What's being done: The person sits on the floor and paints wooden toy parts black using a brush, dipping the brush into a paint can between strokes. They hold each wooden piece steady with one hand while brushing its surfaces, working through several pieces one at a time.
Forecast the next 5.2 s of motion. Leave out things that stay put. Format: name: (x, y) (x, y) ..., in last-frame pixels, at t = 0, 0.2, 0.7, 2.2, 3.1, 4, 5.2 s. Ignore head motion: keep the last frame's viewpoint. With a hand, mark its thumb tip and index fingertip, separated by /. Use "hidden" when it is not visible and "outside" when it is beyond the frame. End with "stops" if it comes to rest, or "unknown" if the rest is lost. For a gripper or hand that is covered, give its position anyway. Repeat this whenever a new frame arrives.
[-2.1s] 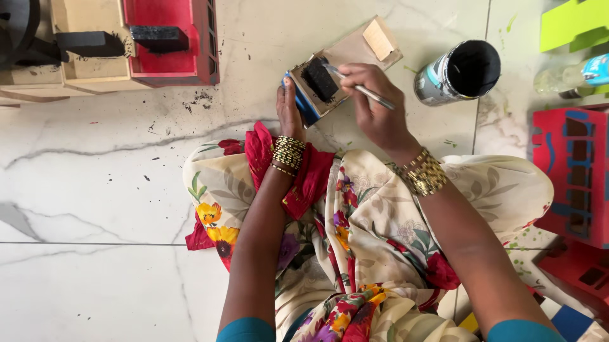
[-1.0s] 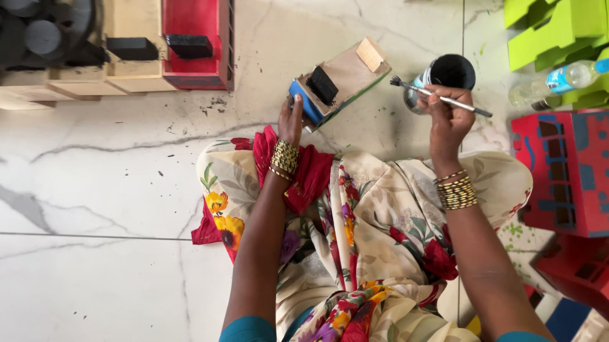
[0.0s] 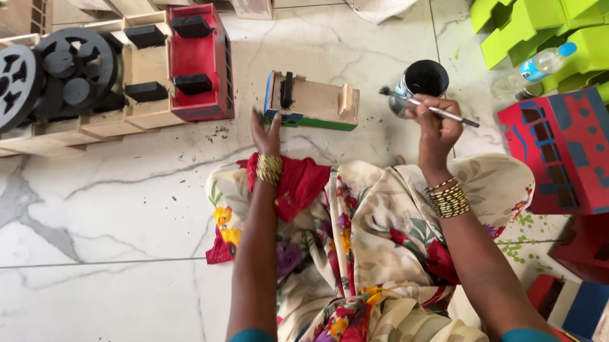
paintbrush: (429, 108) (458, 75) (462, 86) (404, 109) (355, 121) (367, 109) (387, 112)
left hand: (281, 104)/(249, 96) (299, 121)/(277, 115) (305, 125)/(288, 132) (309, 120)/(310, 123) (312, 119)/(310, 122) (310, 121)/(309, 122) (302, 123)/(308, 130)
right hand: (424, 103)/(429, 102) (451, 73)/(460, 73) (450, 89)/(456, 85) (399, 108)/(405, 107) (351, 116)/(350, 117) (361, 105)/(363, 107) (378, 110)/(382, 111)

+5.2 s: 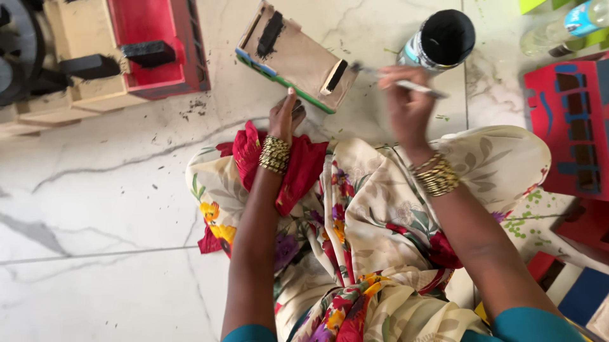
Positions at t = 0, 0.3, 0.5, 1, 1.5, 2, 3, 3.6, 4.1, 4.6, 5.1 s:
paintbrush: (398, 82) (437, 73) (437, 69) (513, 56) (496, 68) (493, 69) (474, 72) (471, 72) (528, 50) (517, 49) (506, 48)
red cloth: (281, 169) (281, 169) (281, 168) (336, 143) (347, 150) (341, 136) (338, 137) (346, 127) (362, 185) (355, 182) (347, 195)
left hand: (292, 87)/(299, 92) (282, 164)/(266, 170) (288, 155)/(288, 157) (391, 171)/(409, 144) (364, 193)/(365, 189) (418, 174)/(404, 149) (331, 150)/(315, 116) (348, 115)/(357, 101) (420, 260)/(435, 218) (428, 283)/(447, 261) (337, 228)/(332, 225)
right hand: (386, 79)/(391, 80) (426, 68)/(436, 68) (425, 62)/(435, 63) (507, 46)/(519, 49) (487, 60)/(499, 60) (485, 65)/(497, 65) (464, 65)/(476, 65) (464, 65)/(475, 65) (520, 39)/(535, 38) outside/(456, 6) (495, 36)/(510, 32)

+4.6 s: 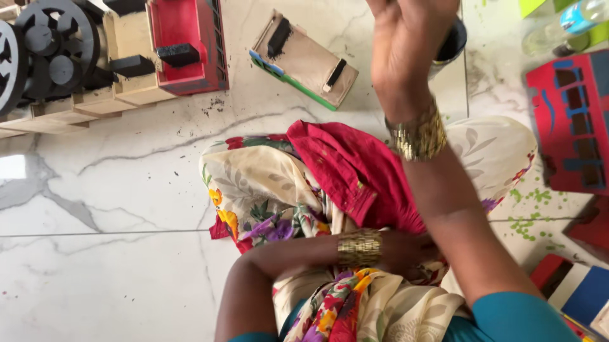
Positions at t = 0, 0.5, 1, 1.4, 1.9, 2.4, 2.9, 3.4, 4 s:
paintbrush: (489, 40) (476, 39) (459, 41) (438, 42) (412, 68) (379, 83) (352, 96) (400, 63) (439, 48)
red cloth: (357, 176) (347, 186) (351, 190) (347, 187) (353, 188) stops
left hand: (426, 277)/(447, 256) (337, 218)/(333, 215) (374, 156)/(379, 141) (379, 151)/(376, 150) (298, 101)/(305, 108) (299, 90)/(307, 91) (303, 89)/(309, 91) (295, 86)/(302, 89) (293, 92)/(298, 97)
right hand: outside (464, 28)/(479, 25) (451, 34)/(468, 32) (439, 40)/(455, 39) (400, 63)/(407, 64) (368, 79)/(372, 79) (347, 88)/(347, 89) (389, 62)/(389, 64) (435, 47)/(435, 45)

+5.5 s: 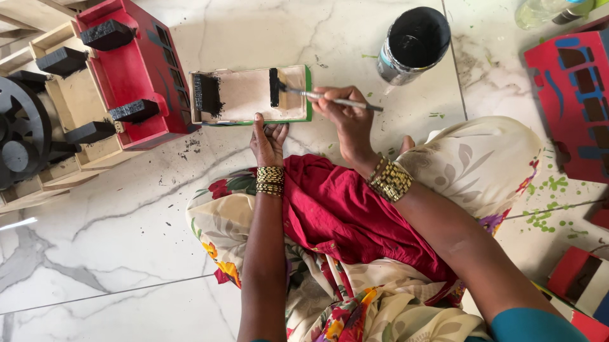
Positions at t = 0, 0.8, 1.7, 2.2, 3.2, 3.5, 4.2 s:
paintbrush: (331, 98) (330, 87) (331, 100) (472, 21) (473, 39) (449, 37) (322, 99)
left hand: (256, 118)/(265, 116) (256, 118)/(267, 116) (255, 117)/(265, 115) (254, 119)/(262, 115) (244, 115)/(256, 108) (243, 116)/(254, 111) (252, 122)/(263, 119)
right hand: (324, 98)/(326, 98) (323, 88)/(326, 90) (322, 103)/(326, 104) (451, 20)/(463, 16) (474, 36)/(484, 30) (452, 34)/(462, 32) (315, 98)/(317, 98)

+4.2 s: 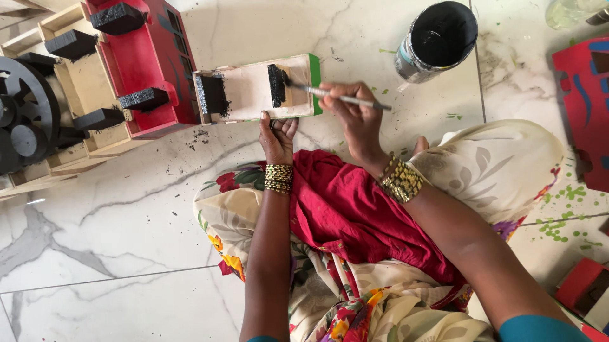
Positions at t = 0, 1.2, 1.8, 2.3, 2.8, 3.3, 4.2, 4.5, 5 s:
paintbrush: (338, 96) (342, 104) (337, 117) (344, 110) (338, 116) (338, 101) (345, 93) (343, 95) (336, 92)
right hand: (331, 95)/(332, 95) (334, 105)/(337, 104) (329, 113)/(332, 111) (335, 111)/(341, 106) (330, 113)/(334, 114) (327, 99)/(331, 96) (333, 93)/(338, 91) stops

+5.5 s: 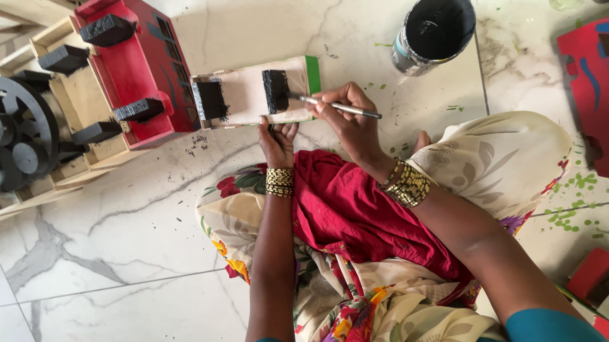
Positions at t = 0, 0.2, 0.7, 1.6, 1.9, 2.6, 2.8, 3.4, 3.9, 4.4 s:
paintbrush: (333, 105) (341, 105) (340, 115) (320, 140) (381, 78) (440, 20) (451, 17) (468, 15) (327, 89) (319, 91)
right hand: (322, 104)/(325, 102) (333, 104)/(336, 104) (331, 115)/(335, 113) (312, 140)/(316, 137) (373, 87)/(382, 82) (438, 16)/(437, 20) (446, 14)/(450, 21) (465, 11)/(474, 5) (316, 89)/(325, 84) (303, 87)/(313, 86)

